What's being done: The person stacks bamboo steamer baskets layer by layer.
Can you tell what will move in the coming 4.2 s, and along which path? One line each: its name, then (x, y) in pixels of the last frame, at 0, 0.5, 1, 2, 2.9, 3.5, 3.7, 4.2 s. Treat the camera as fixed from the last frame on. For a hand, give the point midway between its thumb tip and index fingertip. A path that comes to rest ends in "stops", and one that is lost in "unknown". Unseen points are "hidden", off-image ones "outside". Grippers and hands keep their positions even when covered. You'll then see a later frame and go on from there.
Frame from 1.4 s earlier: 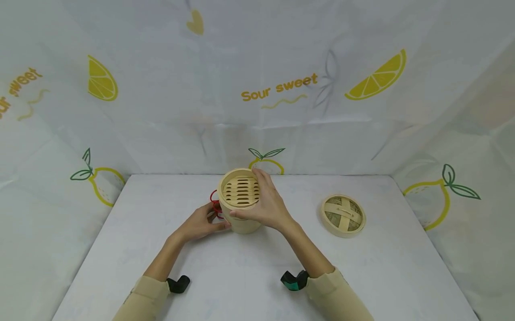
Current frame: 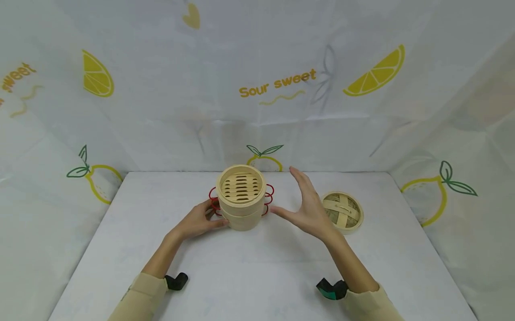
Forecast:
right hand: (287, 188) (302, 191) (322, 194) (343, 201) (347, 208) stops

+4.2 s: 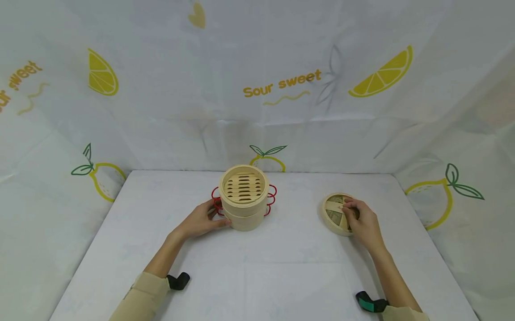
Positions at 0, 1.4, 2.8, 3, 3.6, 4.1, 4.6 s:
woven bamboo steamer lid: (343, 213) (343, 212) (332, 195) (330, 192) (319, 188) (310, 184) (301, 180)
right hand: (351, 209) (355, 206) (346, 192) (344, 190) (332, 186) (325, 181) (314, 177)

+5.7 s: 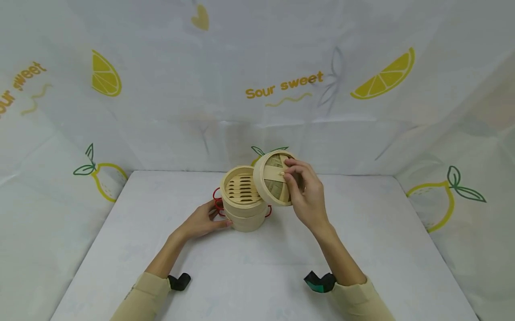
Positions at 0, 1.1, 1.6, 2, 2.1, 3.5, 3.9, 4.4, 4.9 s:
woven bamboo steamer lid: (278, 177) (262, 177) (255, 176) (251, 177) (250, 178) (243, 178) stops
right hand: (291, 175) (273, 173) (267, 172) (263, 172) (261, 172) (251, 173) stops

